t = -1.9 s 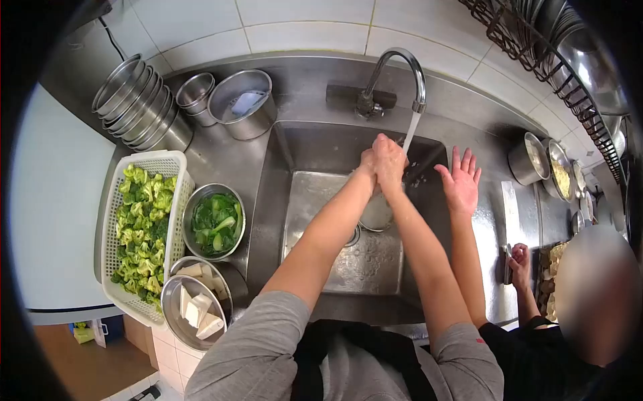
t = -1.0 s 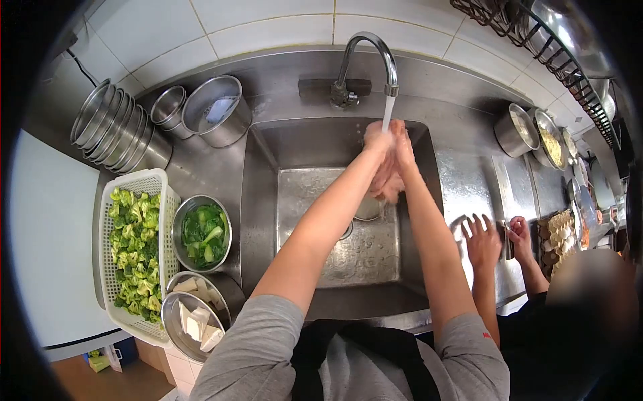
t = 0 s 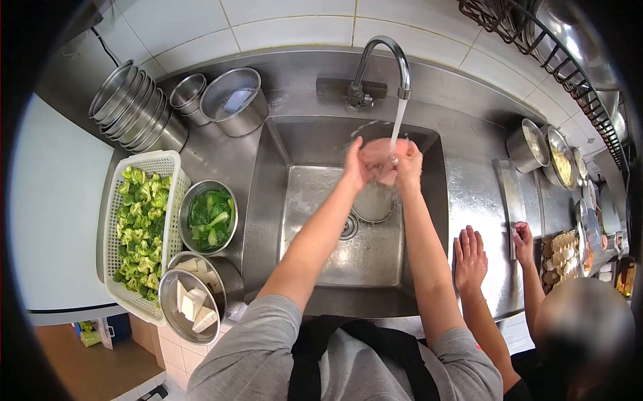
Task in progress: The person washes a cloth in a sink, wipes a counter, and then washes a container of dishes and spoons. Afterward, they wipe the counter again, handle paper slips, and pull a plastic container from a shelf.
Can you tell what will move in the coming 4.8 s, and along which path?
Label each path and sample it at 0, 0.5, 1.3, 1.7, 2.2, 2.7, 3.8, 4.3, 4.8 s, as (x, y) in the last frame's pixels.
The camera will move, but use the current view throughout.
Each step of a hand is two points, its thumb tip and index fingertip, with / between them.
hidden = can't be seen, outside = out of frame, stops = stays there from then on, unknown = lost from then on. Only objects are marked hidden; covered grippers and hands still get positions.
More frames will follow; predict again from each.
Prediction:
pink cleaning cloth: (382, 157) (405, 174) (400, 168) (383, 167) (391, 135) (378, 193) (294, 273) (308, 301) (369, 398)
chrome faucet handle: (366, 101) (366, 101) (366, 101) (366, 101) (366, 101) (366, 101) (360, 106) (373, 123) hidden
left hand: (360, 139)/(379, 143) (413, 160)/(410, 154) (418, 162)/(415, 171) (399, 172)/(403, 153) (390, 123)/(390, 116) (398, 174)/(395, 185) (295, 273)/(285, 257) (309, 298)/(302, 279) (372, 394)/(378, 381)
right hand: (394, 151)/(396, 143) (426, 148)/(400, 138) (363, 202)/(367, 196) (369, 199)/(369, 195) (400, 117)/(400, 114) (342, 222)/(357, 220) (376, 99)/(369, 107) (368, 223)/(375, 217) outside/(379, 391)

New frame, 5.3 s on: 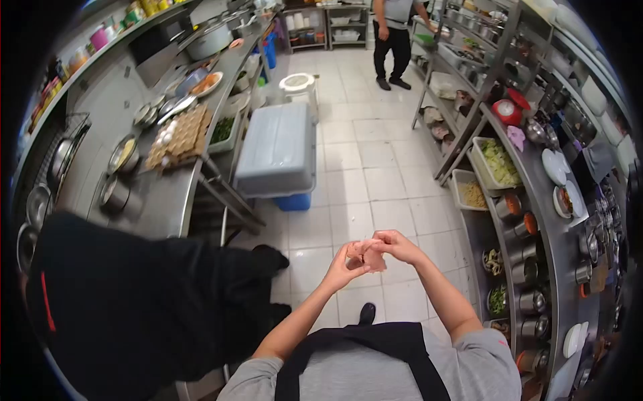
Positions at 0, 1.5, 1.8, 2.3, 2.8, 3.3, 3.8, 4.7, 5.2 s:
pink cleaning cloth: (368, 256) (372, 63) (364, 50) (347, 40) (340, 27) (319, 17) (309, 9) (300, 12) (274, 8)
left hand: (367, 267)/(360, 245) (381, 48)/(386, 53) (371, 37)/(375, 40) (355, 34)/(354, 33) (325, 23)/(330, 24) (308, 12)/(305, 11) (300, 5)/(299, 4) (299, 9)/(298, 9) (273, 5)/(272, 5)
right hand: (374, 249)/(375, 249) (362, 43)/(362, 47) (355, 23)/(345, 26) (356, 36)/(356, 37) (349, 19)/(347, 20) (330, 11)/(329, 10) (319, 3)/(317, 2) (301, 7)/(300, 7) (277, 6)/(276, 5)

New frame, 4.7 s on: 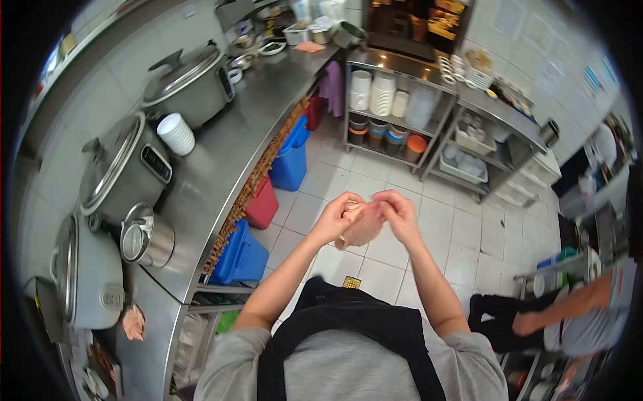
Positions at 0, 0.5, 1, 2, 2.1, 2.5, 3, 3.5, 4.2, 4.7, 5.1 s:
pink cleaning cloth: (363, 225) (268, 108) (255, 117) (243, 110) (255, 125) (274, 75) (209, 195) (188, 186) (191, 182) stops
white plastic rice spoon: hidden hidden hidden hidden hidden (147, 227) (147, 227) (147, 227) (147, 227) (137, 226) (116, 196)
left hand: (362, 211)/(361, 202) (258, 99)/(259, 95) (233, 112)/(234, 109) (269, 74)/(250, 76) (268, 76)/(249, 77) (271, 186)/(261, 191) (328, 256)/(330, 265) (377, 252)/(381, 260) (336, 277)/(336, 285) (357, 256)/(359, 262) (328, 264)/(330, 272)
right hand: (379, 207)/(373, 198) (283, 101)/(280, 95) (243, 115)/(244, 107) (243, 106)/(235, 107) (251, 113)/(243, 116) (263, 78)/(260, 77) (227, 209)/(201, 206) (186, 194)/(173, 196) (138, 216)/(138, 223) (144, 225)/(140, 229) (106, 211)/(89, 200)

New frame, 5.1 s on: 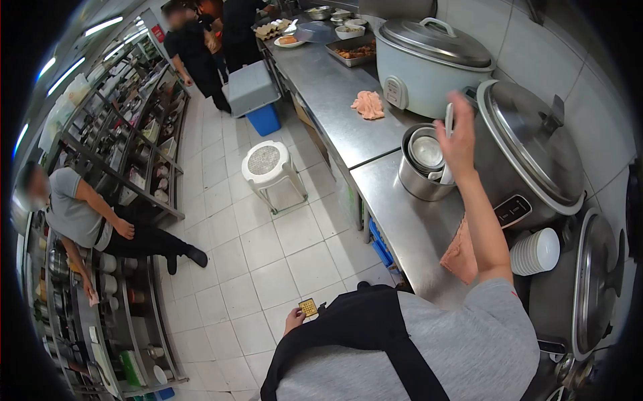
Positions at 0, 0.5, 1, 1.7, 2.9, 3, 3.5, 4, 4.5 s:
steel pot for utensils: (430, 164) (430, 164) (430, 164) (430, 164) (430, 164) (423, 190) (362, 221) (234, 213) (194, 189)
small steel bowl: (427, 150) (427, 150) (427, 150) (427, 150) (427, 150) (423, 178) (343, 226) (219, 217) (183, 191)
white plastic rice spoon: (448, 143) (453, 155) (453, 155) (453, 155) (453, 155) (443, 175) (281, 212) (148, 193) (138, 156)
translucent white rice paddle: hidden (452, 169) (443, 142) (457, 161) (445, 188) (440, 201) (376, 241) (244, 226) (201, 196)
left hand: (305, 313)/(302, 308) (301, 353)/(295, 352) (302, 337)/(297, 334) unknown
right hand: (441, 120)/(454, 95) (463, 163)/(462, 162) (465, 130)/(459, 125) (486, 142)/(481, 138) (444, 201)/(433, 200) (444, 217)/(433, 217) (392, 240)/(383, 236) (253, 216)/(250, 216) (207, 187)/(206, 189)

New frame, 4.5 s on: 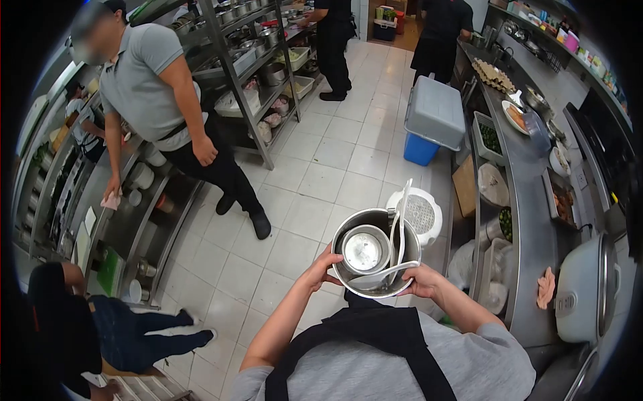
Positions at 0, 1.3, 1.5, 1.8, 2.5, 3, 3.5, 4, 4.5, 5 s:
steel pot for utensils: (376, 253) (389, 72) (393, 60) (392, 44) (429, 35) (464, 37) (484, 51) (481, 59) (484, 70) (484, 77)
small steel bowl: (365, 250) (384, 65) (390, 53) (390, 39) (427, 33) (463, 36) (483, 51) (481, 59) (484, 70) (486, 79)
white plastic rice spoon: (403, 219) (397, 40) (403, 33) (403, 23) (435, 22) (469, 30) (487, 44) (488, 54) (490, 64) (491, 66)
translucent white rice paddle: (382, 275) (387, 82) (393, 68) (392, 48) (426, 39) (461, 38) (479, 50) (476, 58) (479, 68) (480, 76)
round steel bowl of cloudy water: hidden hidden hidden hidden hidden hidden (482, 58) (485, 88) (483, 78) (481, 75)
left hand: (342, 257)/(341, 241) (374, 62)/(378, 70) (379, 51)/(380, 59) (379, 39)/(381, 45) (423, 28)/(425, 35) (442, 23)/(445, 27) (479, 54)/(480, 56) (481, 84)/(480, 86) (477, 76)/(477, 76) (475, 72)/(473, 74)
right hand: (404, 278)/(393, 269) (397, 84)/(396, 85) (401, 69)/(399, 71) (400, 49)/(397, 51) (430, 40)/(430, 42) (462, 39)/(463, 41) (479, 51)/(480, 54) (475, 58)/(475, 61) (478, 69)/(479, 72) (486, 79)/(489, 83)

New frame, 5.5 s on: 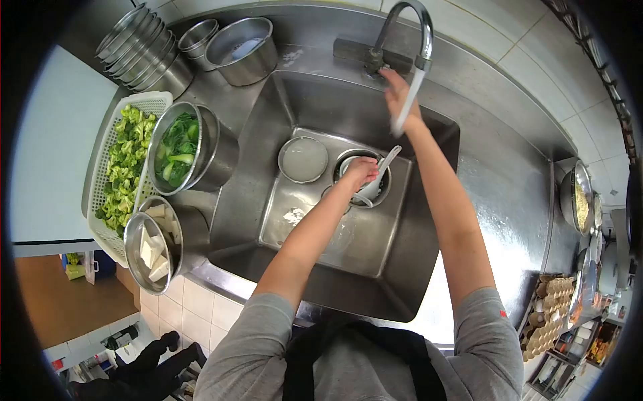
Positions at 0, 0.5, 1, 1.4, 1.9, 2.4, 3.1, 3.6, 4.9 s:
small steel bowl: (356, 170) (358, 178) (372, 169) (388, 166) (380, 148) (395, 157) (380, 149) (381, 159) (492, 180)
left hand: (376, 162)/(377, 162) (363, 162)/(364, 155) (365, 160)/(360, 158) (379, 141)/(379, 147) (382, 132)/(377, 130) (390, 145)/(389, 143) (380, 135)/(382, 135) (385, 146)/(389, 147) (350, 170)/(350, 168)
right hand: (389, 89)/(382, 75) (382, 156)/(376, 156) (372, 163)/(370, 161) (375, 175)/(369, 167) (395, 176)/(396, 156) (388, 169)/(388, 158) (394, 187)/(389, 177) (384, 182)/(386, 154) (502, 178)/(507, 170)

